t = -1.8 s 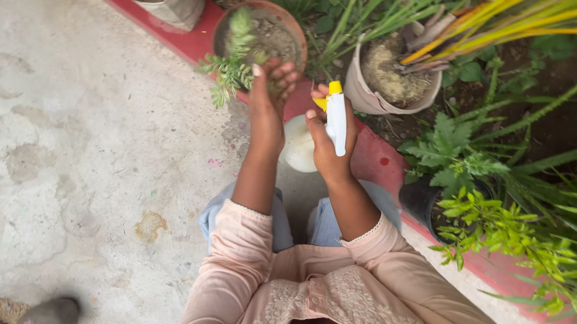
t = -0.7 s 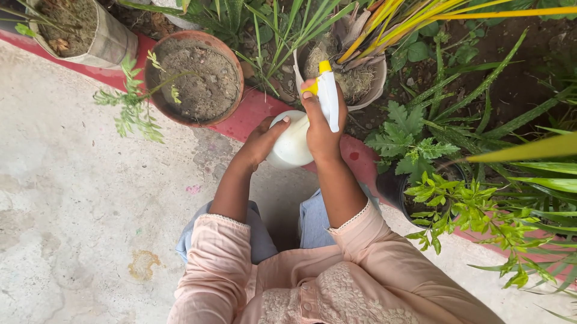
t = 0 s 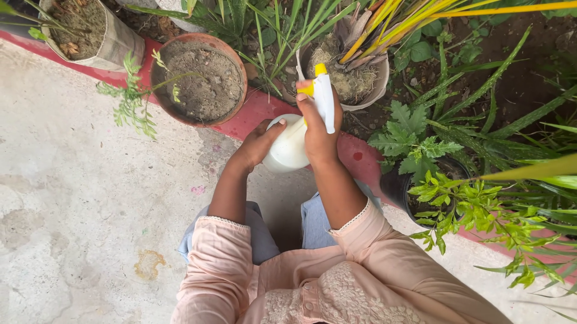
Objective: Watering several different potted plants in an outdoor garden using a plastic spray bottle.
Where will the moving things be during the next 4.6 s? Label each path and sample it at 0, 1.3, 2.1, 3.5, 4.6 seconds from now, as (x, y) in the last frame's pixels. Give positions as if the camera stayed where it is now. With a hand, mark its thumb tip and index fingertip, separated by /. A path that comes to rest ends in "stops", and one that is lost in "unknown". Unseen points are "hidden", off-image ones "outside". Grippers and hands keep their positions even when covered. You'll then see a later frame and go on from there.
white spray bottle with yellow nozzle: (299, 134) (278, 126) (277, 128) (267, 291) outside
left hand: (283, 122)/(282, 123) (266, 113)/(275, 114) (267, 119)/(281, 113) (265, 259)/(287, 240) outside/(260, 279)
right hand: (303, 98)/(306, 85) (262, 97)/(262, 93) (248, 122)/(257, 77) outside/(225, 274) outside

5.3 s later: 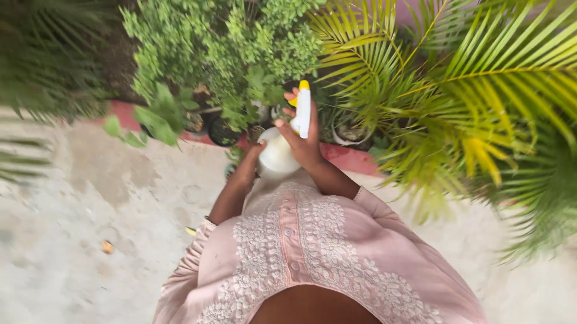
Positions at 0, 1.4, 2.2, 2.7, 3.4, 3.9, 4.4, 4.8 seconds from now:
white spray bottle with yellow nozzle: (285, 140) (258, 119) (260, 105) (254, 105) (250, 102) (249, 100) (245, 104) (249, 99)
left hand: (262, 144)/(267, 143) (239, 111)/(235, 119) (237, 95)/(233, 89) (282, 90)/(272, 71) (277, 87)/(261, 70) (276, 86)/(259, 69) (273, 92)/(258, 75) (280, 93)/(268, 71)
right hand: (279, 123)/(298, 90) (275, 85)/(281, 80) (259, 90)/(265, 89) (251, 95)/(253, 90) (242, 94)/(245, 90) (242, 90)/(247, 86) (237, 99)/(242, 94) (238, 104)/(247, 97)

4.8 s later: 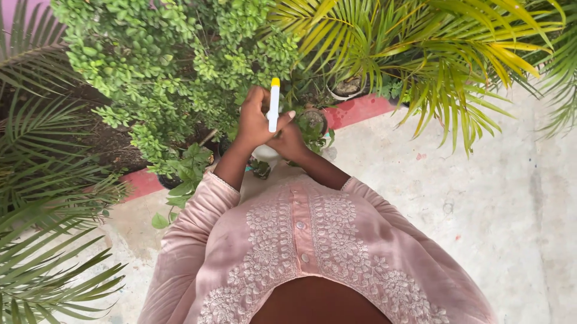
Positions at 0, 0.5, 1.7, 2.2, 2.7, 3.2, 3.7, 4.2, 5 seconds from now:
white spray bottle with yellow nozzle: (269, 131) (270, 141) (270, 141) (269, 141) (267, 141) (267, 142) (266, 143) (266, 142) (269, 136)
right hand: (262, 138)/(266, 126) (261, 143)/(263, 136) (262, 135)/(264, 125) (258, 134)/(260, 123) (256, 135)/(258, 125) (258, 129)/(260, 120) (255, 133)/(258, 124) (255, 131)/(257, 123) (263, 126)/(263, 121)

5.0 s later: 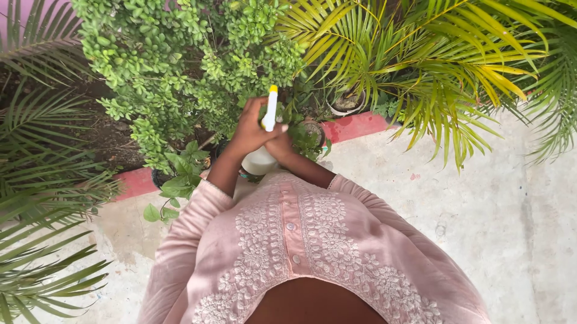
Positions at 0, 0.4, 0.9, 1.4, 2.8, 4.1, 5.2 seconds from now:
left hand: (284, 127)/(267, 101) (251, 125)/(248, 120) (250, 127)/(246, 122) (247, 129)/(240, 128) (240, 138)/(237, 135) (245, 143)/(242, 144) (247, 142)/(243, 145)
right hand: (259, 131)/(260, 127) (257, 122)/(261, 117) (269, 104)/(285, 83) (261, 100)/(270, 84) (264, 113)/(273, 104) (267, 116)/(274, 111) (251, 117)/(256, 104)

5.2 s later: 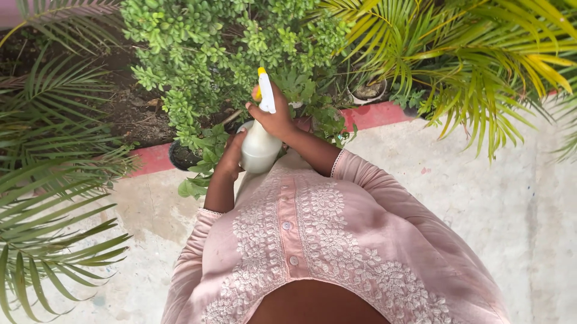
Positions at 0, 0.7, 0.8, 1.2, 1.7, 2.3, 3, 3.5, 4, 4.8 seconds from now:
white spray bottle with yellow nozzle: (262, 133) (264, 131) (265, 130) (264, 128) (265, 129) (267, 131) (269, 119) (273, 128) (275, 132) (272, 104)
left hand: (244, 131)/(241, 133) (245, 126)/(248, 128) (245, 126)/(248, 128) (245, 126)/(248, 127) (246, 126)/(248, 126) (247, 124)/(249, 127) (271, 124)/(248, 86) (295, 113)/(274, 83) (296, 116)/(280, 88) (292, 77)/(269, 54)
right hand: (248, 104)/(255, 91) (251, 106)/(258, 94) (251, 107)/(259, 96) (249, 103)/(256, 90) (252, 104)/(259, 93) (258, 103)/(267, 92) (257, 116)/(258, 111) (266, 123)/(268, 111) (265, 130)/(268, 118) (267, 110)/(269, 105)

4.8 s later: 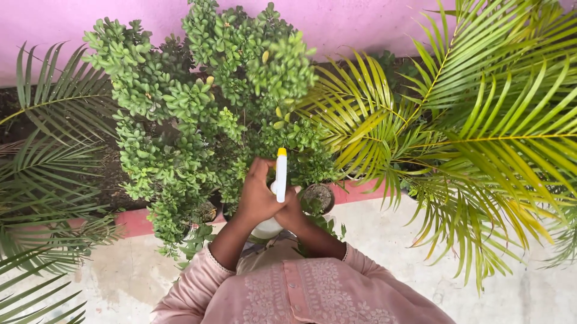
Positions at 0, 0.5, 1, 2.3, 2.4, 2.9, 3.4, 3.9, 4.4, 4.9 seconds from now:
white spray bottle with yellow nozzle: (273, 203) (273, 198) (270, 198) (268, 201) (267, 202) (263, 201) (258, 199) stops
left hand: (294, 189)/(274, 168) (292, 183)/(272, 168) (287, 180)/(264, 171) (280, 184)/(256, 175) (279, 185)/(255, 179) (274, 182)/(251, 173) (262, 176)/(241, 168) (258, 169)/(238, 170) (257, 169)/(235, 166) (267, 173)/(248, 168)
right hand: (265, 201)/(268, 196) (265, 198)/(268, 193) (263, 200)/(264, 194) (260, 202)/(260, 193) (257, 205)/(259, 196) (254, 202)/(254, 191) (246, 199)/(246, 192) (243, 198)/(241, 187) (241, 196)/(239, 187) (244, 192)/(244, 182)

